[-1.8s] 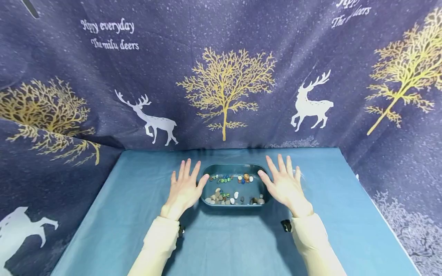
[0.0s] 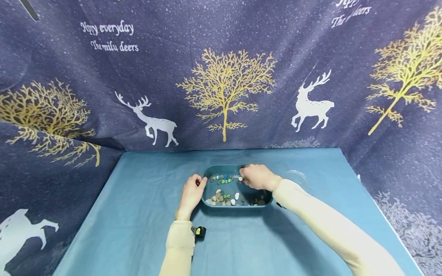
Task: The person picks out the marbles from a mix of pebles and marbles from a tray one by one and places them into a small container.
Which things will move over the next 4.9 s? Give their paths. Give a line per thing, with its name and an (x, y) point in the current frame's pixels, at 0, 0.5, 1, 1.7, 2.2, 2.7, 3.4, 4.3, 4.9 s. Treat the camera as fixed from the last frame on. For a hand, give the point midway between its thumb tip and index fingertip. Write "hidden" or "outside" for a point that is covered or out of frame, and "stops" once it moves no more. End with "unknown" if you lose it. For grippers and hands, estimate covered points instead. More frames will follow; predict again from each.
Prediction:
blue glass marble: (243, 183) (243, 182) (243, 182) (245, 172) (255, 165) (279, 163) (295, 171) (291, 182) hidden
right hand: (245, 182) (241, 185) (243, 182) (244, 175) (254, 168) (278, 165) (295, 173) (290, 184) (292, 183)

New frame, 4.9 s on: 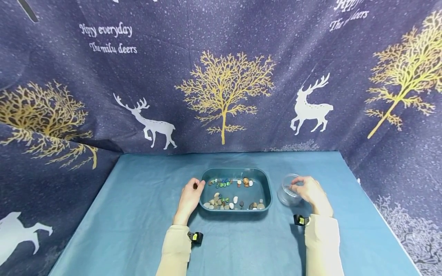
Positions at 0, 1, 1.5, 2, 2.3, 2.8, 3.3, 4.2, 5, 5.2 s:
yellow-green glass marble: (227, 200) (227, 200) (227, 200) (226, 198) (226, 198) (227, 197) (229, 192) (265, 175) (288, 182) (288, 184)
right hand: (291, 186) (264, 175) (228, 187) (222, 193) (224, 198) (226, 200) (227, 193) (265, 177) (288, 183) (288, 185)

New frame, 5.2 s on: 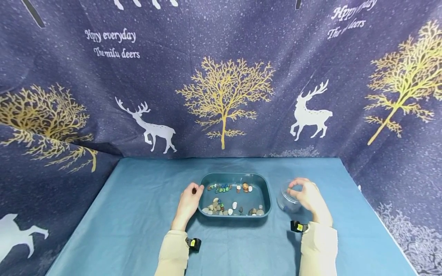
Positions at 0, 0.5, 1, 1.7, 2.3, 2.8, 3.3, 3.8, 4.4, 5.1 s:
yellow-green glass marble: (288, 189) (289, 192) (290, 210) stops
dark clear glass marble: (223, 209) (223, 209) (223, 209) (223, 209) (223, 209) (223, 209) (222, 206) (224, 205) (231, 191) (246, 180)
right hand: (288, 190) (288, 193) (290, 189) (281, 178) (246, 186) (226, 199) (221, 209) (222, 207) (228, 194) (246, 182)

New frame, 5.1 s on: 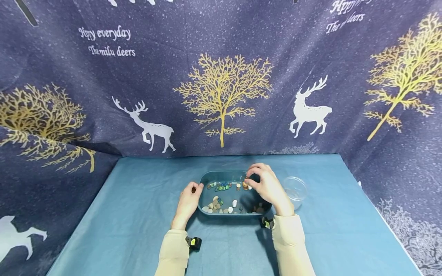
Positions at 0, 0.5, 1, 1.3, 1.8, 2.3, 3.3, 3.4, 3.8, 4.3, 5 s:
dark clear glass marble: (245, 179) (259, 175) (276, 175) (287, 177) (290, 184) hidden hidden hidden (293, 206) stops
right hand: (245, 180) (260, 178) (278, 178) (288, 180) (291, 185) (290, 191) (272, 174) (266, 176) (240, 185) (223, 199) (220, 203)

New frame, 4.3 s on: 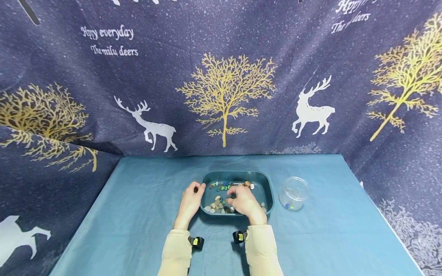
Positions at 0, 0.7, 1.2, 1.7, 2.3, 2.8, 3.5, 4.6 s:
green glass marble: (224, 203) (223, 203) (229, 197) (239, 188) (271, 178) (291, 181) (292, 189) hidden
right hand: (226, 199) (222, 203) (227, 199) (238, 190) (271, 179) (292, 183) (292, 192) (298, 185)

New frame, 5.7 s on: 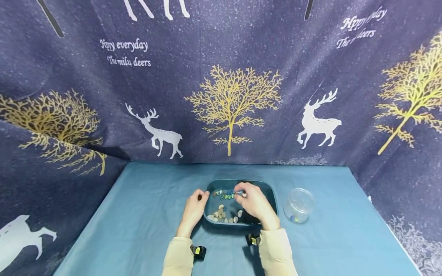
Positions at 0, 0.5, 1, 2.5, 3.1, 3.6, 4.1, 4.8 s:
dark blue glass marble: (225, 209) (224, 208) (223, 207) (237, 197) (260, 193) (279, 194) (295, 195) (293, 199)
right hand: (233, 195) (224, 205) (221, 208) (237, 201) (259, 197) (280, 198) (297, 198) (294, 201)

